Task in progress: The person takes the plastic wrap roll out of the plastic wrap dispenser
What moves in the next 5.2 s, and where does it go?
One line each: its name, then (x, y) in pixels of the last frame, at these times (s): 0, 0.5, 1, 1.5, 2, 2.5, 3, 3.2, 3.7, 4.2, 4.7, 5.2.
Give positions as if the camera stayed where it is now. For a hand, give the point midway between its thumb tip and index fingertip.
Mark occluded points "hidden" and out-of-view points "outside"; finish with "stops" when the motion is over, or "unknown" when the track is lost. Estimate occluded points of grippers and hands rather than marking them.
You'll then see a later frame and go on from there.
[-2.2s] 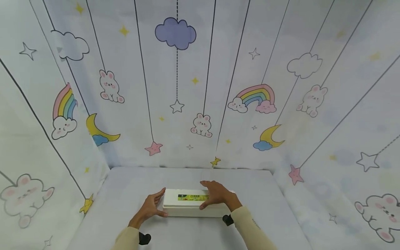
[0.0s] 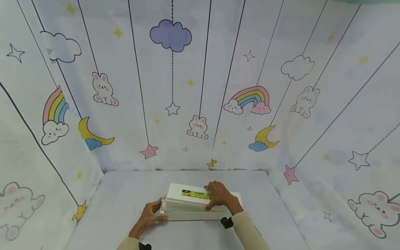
white dispenser lid with green-yellow label: (204, 197) (209, 194) (214, 192) (218, 191) (222, 191) (227, 190) (230, 190) (231, 190) (235, 190) (239, 191) (241, 192) (245, 192)
right hand: (206, 199) (211, 198) (215, 195) (219, 195) (222, 194) (227, 195) (231, 196) (232, 196) (235, 197) (239, 197) (242, 198) (245, 199)

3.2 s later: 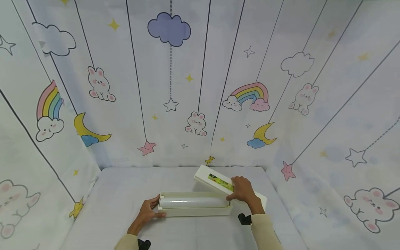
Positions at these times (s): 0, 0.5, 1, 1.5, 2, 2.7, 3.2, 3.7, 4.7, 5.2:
white dispenser lid with green-yellow label: (229, 187) (233, 187) (237, 188) (239, 188) (243, 189) (247, 190) (249, 190) (251, 192) stops
right hand: (230, 193) (233, 193) (237, 194) (240, 195) (243, 196) (247, 196) (248, 196) (250, 197) (253, 199) (253, 199)

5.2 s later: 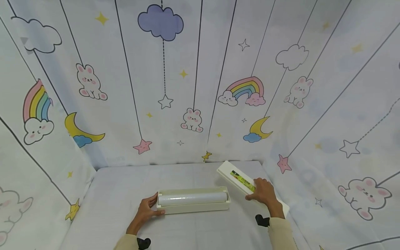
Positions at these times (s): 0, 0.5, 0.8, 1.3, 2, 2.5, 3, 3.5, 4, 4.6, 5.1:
white dispenser lid with green-yellow label: (251, 187) (253, 188) (254, 189) (257, 190) (257, 192) (259, 194) (259, 196) (259, 198) (259, 199) (258, 203) (258, 203)
right hand: (251, 193) (252, 194) (252, 194) (255, 196) (257, 197) (257, 199) (258, 201) (258, 203) (258, 205) (257, 208) (256, 209)

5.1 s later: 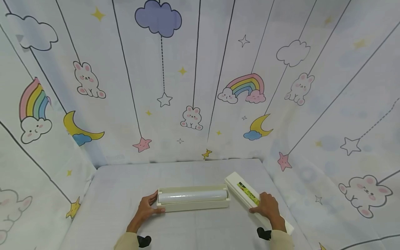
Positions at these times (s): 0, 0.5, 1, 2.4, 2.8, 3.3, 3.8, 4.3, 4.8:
right hand: (256, 207) (256, 209) (255, 210) (253, 212) (253, 213) (255, 201) (245, 184) (229, 177) (214, 176)

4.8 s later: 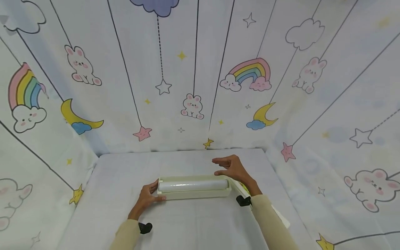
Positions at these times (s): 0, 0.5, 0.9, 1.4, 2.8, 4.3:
plastic wrap roll: (193, 185) (193, 185) (193, 182) (191, 181) (191, 181) (194, 172)
right hand: (215, 168) (218, 179) (219, 182) (219, 180) (217, 177) (220, 171)

